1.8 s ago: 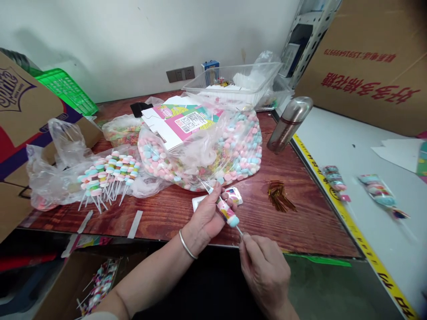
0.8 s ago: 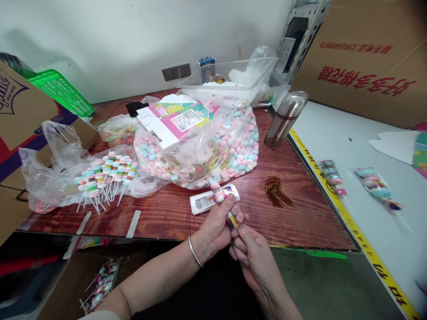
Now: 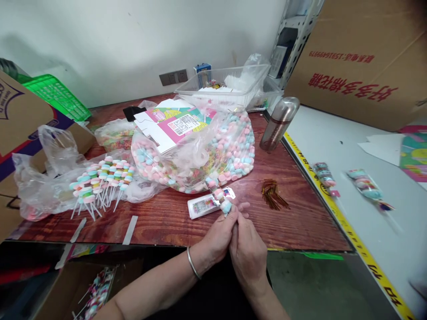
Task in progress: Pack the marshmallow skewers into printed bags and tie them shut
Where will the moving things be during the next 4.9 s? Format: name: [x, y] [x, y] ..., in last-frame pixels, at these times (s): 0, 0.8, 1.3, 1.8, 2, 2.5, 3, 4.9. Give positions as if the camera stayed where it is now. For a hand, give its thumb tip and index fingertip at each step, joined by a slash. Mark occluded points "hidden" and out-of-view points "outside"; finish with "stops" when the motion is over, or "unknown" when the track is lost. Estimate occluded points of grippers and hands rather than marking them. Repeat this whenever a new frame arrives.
pastel marshmallow skewer: [222, 200] [227, 202] [230, 205] [234, 199] [234, 195] [240, 193] [250, 191] [237, 209]
clear printed candy bag: [220, 196] [226, 200] [229, 202] [235, 198] [235, 194] [242, 193] [252, 190] [238, 207]
gold twist tie: hidden hidden hidden hidden [281, 194] [286, 189] [237, 200] hidden
left hand: [237, 205]/[245, 202] [236, 211]/[242, 210] [239, 225]/[243, 227] [228, 208]/[228, 213] [226, 206]/[225, 207] [224, 199]/[228, 200] [230, 202]/[237, 196] [254, 233]/[260, 222]
right hand: [234, 223]/[232, 211] [235, 221]/[231, 227] [236, 226]/[232, 239] [285, 198]/[283, 198] [287, 196]/[284, 200] [289, 198]/[285, 200] [239, 200]/[237, 205] [233, 221]/[229, 224]

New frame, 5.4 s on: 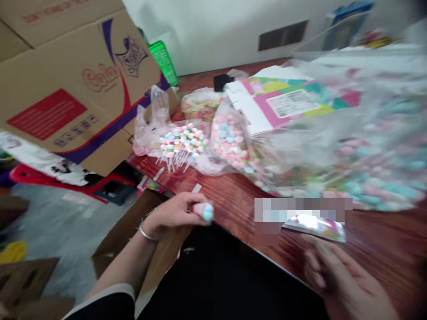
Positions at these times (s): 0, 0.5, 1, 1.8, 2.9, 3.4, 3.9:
pastel marshmallow skewer: [204, 212] [169, 207] hidden hidden hidden hidden hidden
clear printed candy bag: [205, 212] [170, 207] hidden hidden hidden hidden hidden
clear printed candy bag: hidden hidden [316, 223] [319, 220] [321, 233] [314, 225] [228, 176]
left hand: [209, 225]/[210, 216] [184, 225]/[175, 229] [310, 235]/[328, 213] [317, 233]/[325, 201] [317, 208]/[303, 215] [330, 218]/[309, 218] [222, 167]/[219, 175]
right hand: [315, 247]/[304, 239] [340, 229]/[348, 218] [326, 214]/[322, 218] [337, 227]/[331, 236] [424, 279]/[372, 275] [366, 269]/[353, 253] [246, 185]/[246, 177]

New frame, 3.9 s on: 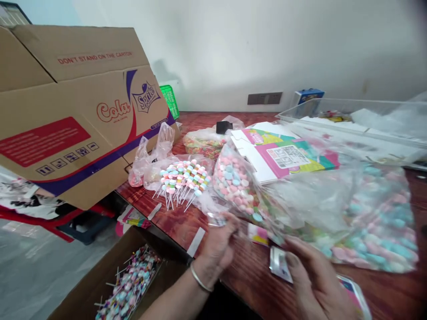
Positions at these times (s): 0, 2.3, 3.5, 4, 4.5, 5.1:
clear printed candy bag: [244, 229] [389, 310] [392, 310] [390, 315] outside outside
left hand: [239, 220]/[232, 226] [420, 300]/[400, 299] [420, 299]/[408, 313] [419, 301]/[399, 295] [410, 299]/[409, 317] outside

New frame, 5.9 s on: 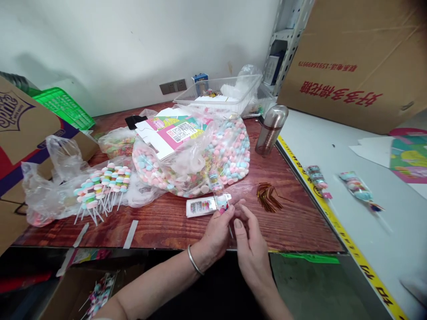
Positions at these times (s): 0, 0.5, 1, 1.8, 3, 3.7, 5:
clear printed candy bag: [220, 196] [233, 195] [223, 192] [229, 196] [246, 191] [245, 187] [242, 235]
pastel marshmallow skewer: [222, 203] [234, 198] [225, 197] [230, 199] [244, 192] [243, 188] [241, 235]
left hand: [236, 205]/[243, 201] [239, 210]/[246, 208] [235, 206]/[243, 209] [238, 215]/[244, 212] [224, 200]/[230, 191] [226, 201]/[232, 196] [245, 247]/[263, 242]
right hand: [236, 219]/[237, 205] [240, 212]/[236, 217] [235, 215]/[231, 224] [238, 219]/[232, 225] [232, 202]/[231, 208] [234, 202]/[231, 208] [232, 226]/[230, 236]

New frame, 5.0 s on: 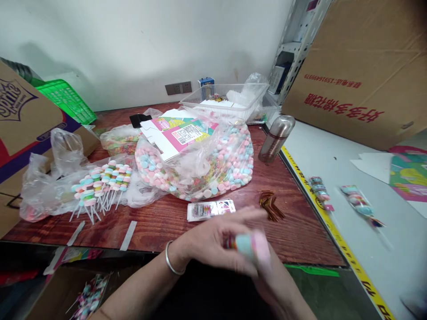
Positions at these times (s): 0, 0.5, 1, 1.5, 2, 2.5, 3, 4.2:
clear printed candy bag: [250, 245] [125, 236] hidden hidden hidden hidden hidden hidden
pastel marshmallow skewer: [248, 245] [125, 236] hidden hidden hidden hidden hidden hidden
clear printed candy bag: hidden hidden [207, 209] [218, 208] [217, 207] [213, 208] [208, 211] [186, 210]
left hand: [254, 258]/[272, 254] [132, 237]/[144, 227] unknown
right hand: [237, 234]/[235, 244] [206, 227]/[203, 229] [220, 214]/[222, 215] [222, 201]/[224, 202] [226, 203]/[223, 201] [232, 209]/[235, 204] [226, 215]/[227, 226] [200, 216]/[197, 212]

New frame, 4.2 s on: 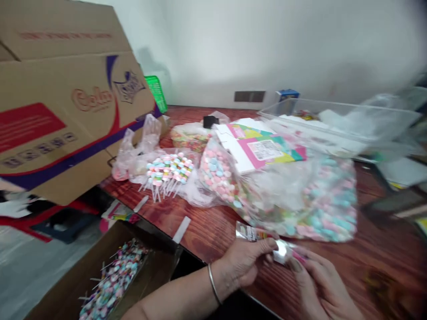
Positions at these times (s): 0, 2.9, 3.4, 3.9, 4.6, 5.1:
clear printed candy bag: [268, 244] [270, 228] [277, 230] [282, 232] [301, 239] [296, 242]
pastel marshmallow skewer: hidden hidden hidden [306, 288] [324, 288] [315, 287]
left hand: [275, 237]/[267, 236] [282, 221]/[280, 230] [287, 222]/[289, 231] [296, 228]/[299, 242] [316, 244]/[315, 242] [315, 242]/[315, 257]

